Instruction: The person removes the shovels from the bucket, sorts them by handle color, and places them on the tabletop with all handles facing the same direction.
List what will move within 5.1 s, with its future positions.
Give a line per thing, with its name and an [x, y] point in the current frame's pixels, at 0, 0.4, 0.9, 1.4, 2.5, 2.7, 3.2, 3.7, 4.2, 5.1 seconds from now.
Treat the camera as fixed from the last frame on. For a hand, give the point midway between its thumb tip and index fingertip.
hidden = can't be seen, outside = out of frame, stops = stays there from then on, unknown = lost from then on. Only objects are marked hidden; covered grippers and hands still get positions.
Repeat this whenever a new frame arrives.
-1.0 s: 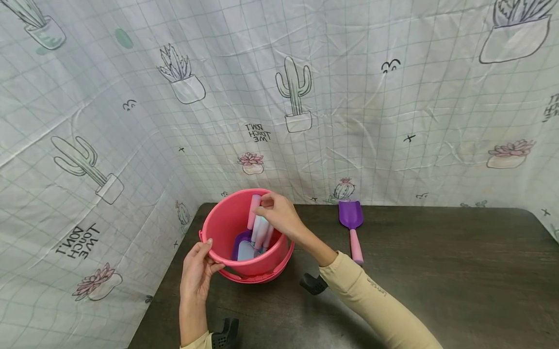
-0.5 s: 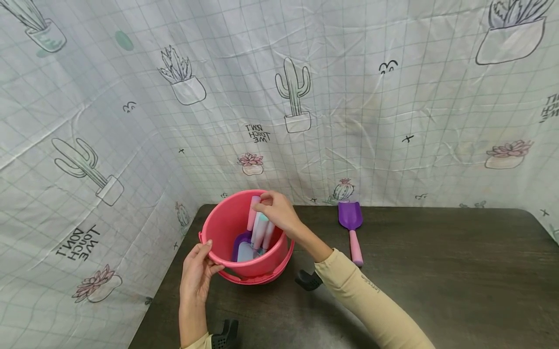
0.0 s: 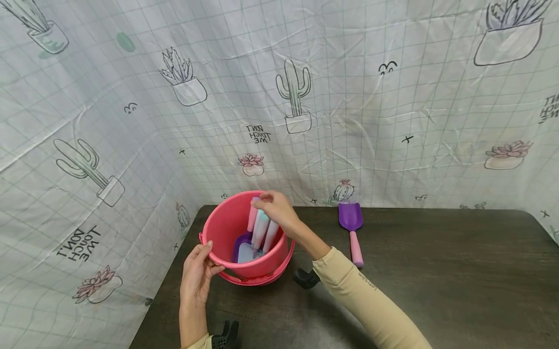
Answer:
purple shovel with pink handle: [250, 228] [250, 228] [250, 227] [249, 228] [244, 227] [243, 227] [243, 225] [244, 225] [242, 228] [238, 222]
right hand: [266, 199] [265, 199] [262, 200] [261, 198] [250, 202] [249, 205] [248, 202] [248, 201] [246, 209] [242, 204]

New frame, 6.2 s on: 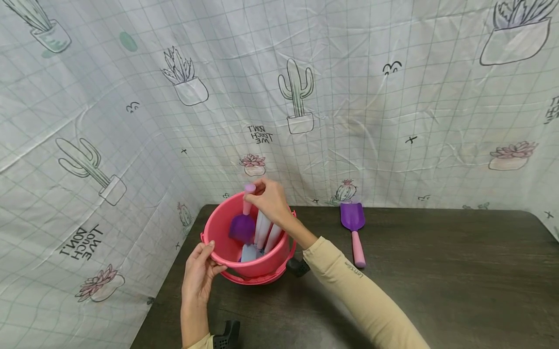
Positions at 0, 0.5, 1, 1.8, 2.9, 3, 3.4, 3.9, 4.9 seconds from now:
purple shovel with pink handle: [245, 213] [249, 214] [254, 210] [264, 207] [273, 213] [277, 209] [289, 203] [304, 197] [325, 192]
right hand: [258, 193] [271, 187] [281, 189] [299, 192] [300, 218] [300, 217] [311, 208] [321, 205] [339, 200]

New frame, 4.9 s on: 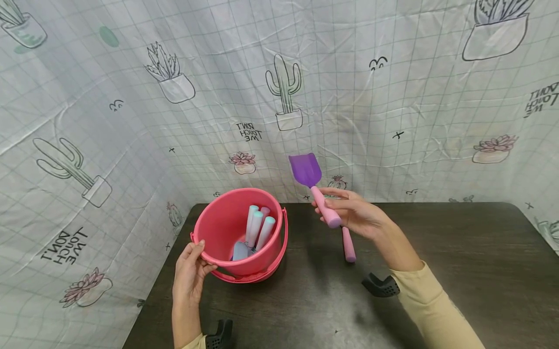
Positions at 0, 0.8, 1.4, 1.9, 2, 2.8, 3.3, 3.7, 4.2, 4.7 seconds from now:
purple shovel with pink handle: [314, 189] [333, 187] [345, 189] [353, 192] [355, 192] [363, 197] [367, 200] [371, 204] [374, 208] [376, 211]
right hand: [329, 196] [346, 192] [358, 195] [365, 197] [366, 198] [375, 204] [379, 207] [383, 211] [383, 214] [385, 216]

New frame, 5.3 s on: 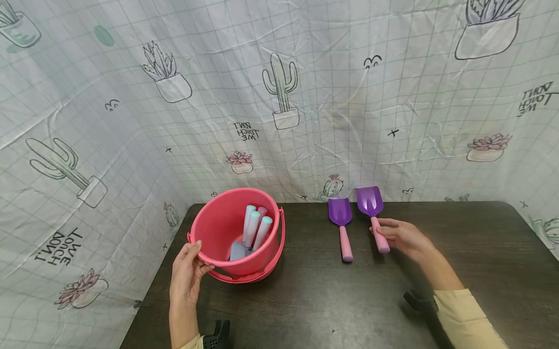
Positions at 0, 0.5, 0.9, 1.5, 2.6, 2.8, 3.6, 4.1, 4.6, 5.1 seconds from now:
purple shovel with pink handle: [374, 218] [376, 222] [375, 223] [373, 226] [371, 230] stops
right hand: [383, 224] [386, 228] [387, 230] [388, 233] [388, 237] [388, 236] [388, 227] [382, 223] stops

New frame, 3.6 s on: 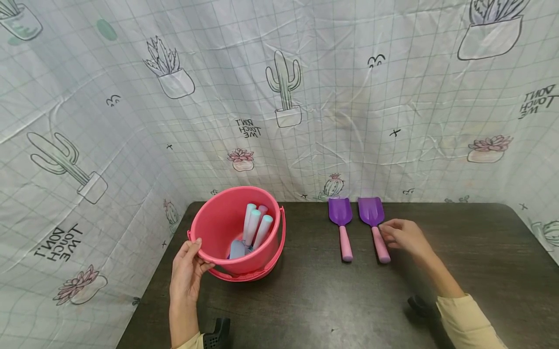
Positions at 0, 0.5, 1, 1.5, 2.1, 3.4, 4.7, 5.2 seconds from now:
pink plastic bucket: [237, 234] [237, 234] [237, 233] [240, 235] [240, 235] [242, 238] stops
right hand: [388, 227] [382, 223] [380, 223] [380, 224] [376, 221] [349, 212] [294, 214] [275, 215]

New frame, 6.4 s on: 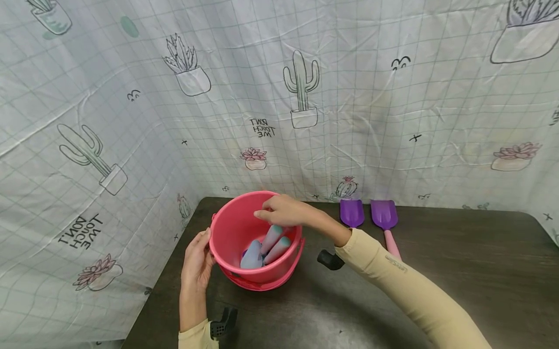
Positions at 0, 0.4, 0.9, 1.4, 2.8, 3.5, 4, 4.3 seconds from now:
purple shovel with pink handle: [285, 231] [285, 231] [285, 231] [285, 231] [270, 235] [269, 233] [272, 233] [275, 231]
right hand: [271, 220] [271, 222] [264, 220] [260, 227] [274, 230] [278, 219] [285, 214] [286, 212]

